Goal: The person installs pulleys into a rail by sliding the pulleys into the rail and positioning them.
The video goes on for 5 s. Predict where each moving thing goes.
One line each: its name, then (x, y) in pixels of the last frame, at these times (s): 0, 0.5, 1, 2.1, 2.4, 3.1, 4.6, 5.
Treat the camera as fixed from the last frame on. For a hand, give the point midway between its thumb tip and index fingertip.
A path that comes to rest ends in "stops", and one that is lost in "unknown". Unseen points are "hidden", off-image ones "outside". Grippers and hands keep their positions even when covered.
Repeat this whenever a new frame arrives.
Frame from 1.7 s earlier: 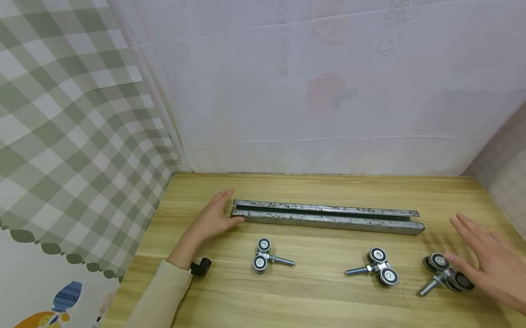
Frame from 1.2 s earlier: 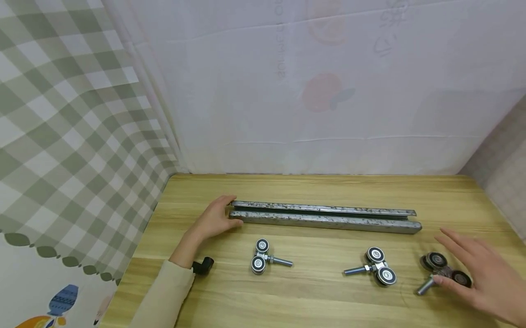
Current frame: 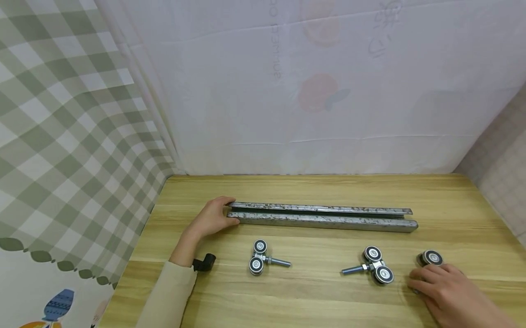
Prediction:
four-wheel steel pulley with bolt: (437, 264) (437, 264) (439, 261) (444, 259) (447, 261) (450, 260) (445, 235) (442, 230)
right hand: (413, 295) (422, 295) (434, 291) (460, 270) (470, 262) (477, 248) (472, 227) (469, 221)

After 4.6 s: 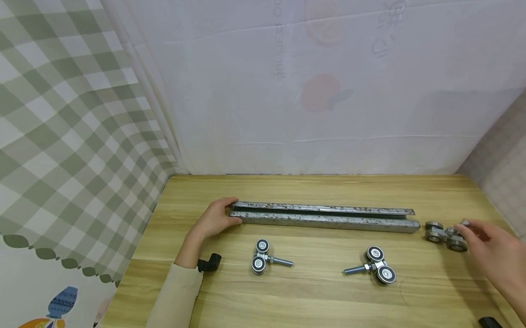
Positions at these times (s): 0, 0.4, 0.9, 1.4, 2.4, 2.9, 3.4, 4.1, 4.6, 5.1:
four-wheel steel pulley with bolt: (447, 235) (445, 230) (441, 226) (433, 223) (429, 222) (426, 221) (421, 220) (413, 217) (409, 216) (406, 215)
right hand: (475, 228) (472, 222) (469, 218) (459, 214) (451, 214) (444, 213) (439, 212) (428, 211) (426, 211) (423, 211)

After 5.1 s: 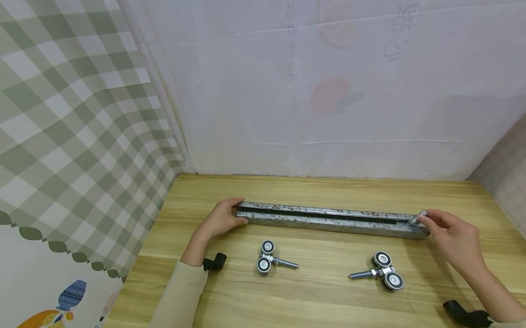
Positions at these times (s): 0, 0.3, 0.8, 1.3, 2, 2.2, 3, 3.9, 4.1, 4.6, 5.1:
four-wheel steel pulley with bolt: (414, 220) (412, 221) (407, 220) (397, 219) (388, 218) (385, 217) (373, 218) (361, 217) (358, 217) (355, 216) (347, 216)
right hand: (432, 216) (430, 216) (423, 215) (413, 215) (403, 213) (401, 212) (386, 212) (373, 211) (370, 211) (365, 211) (359, 211)

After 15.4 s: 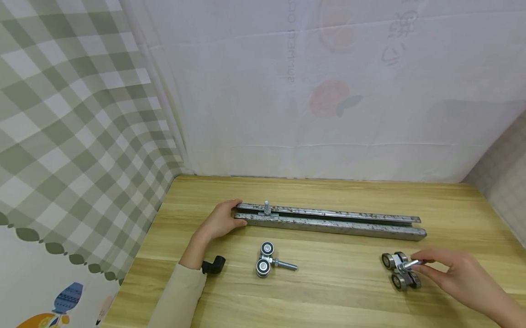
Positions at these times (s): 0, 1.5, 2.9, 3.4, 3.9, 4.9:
four-wheel steel pulley with bolt: (401, 271) (410, 268) (436, 257) (445, 252) (453, 246) (443, 232)
right hand: (415, 266) (433, 264) (456, 244) (471, 235) (479, 230) (470, 217)

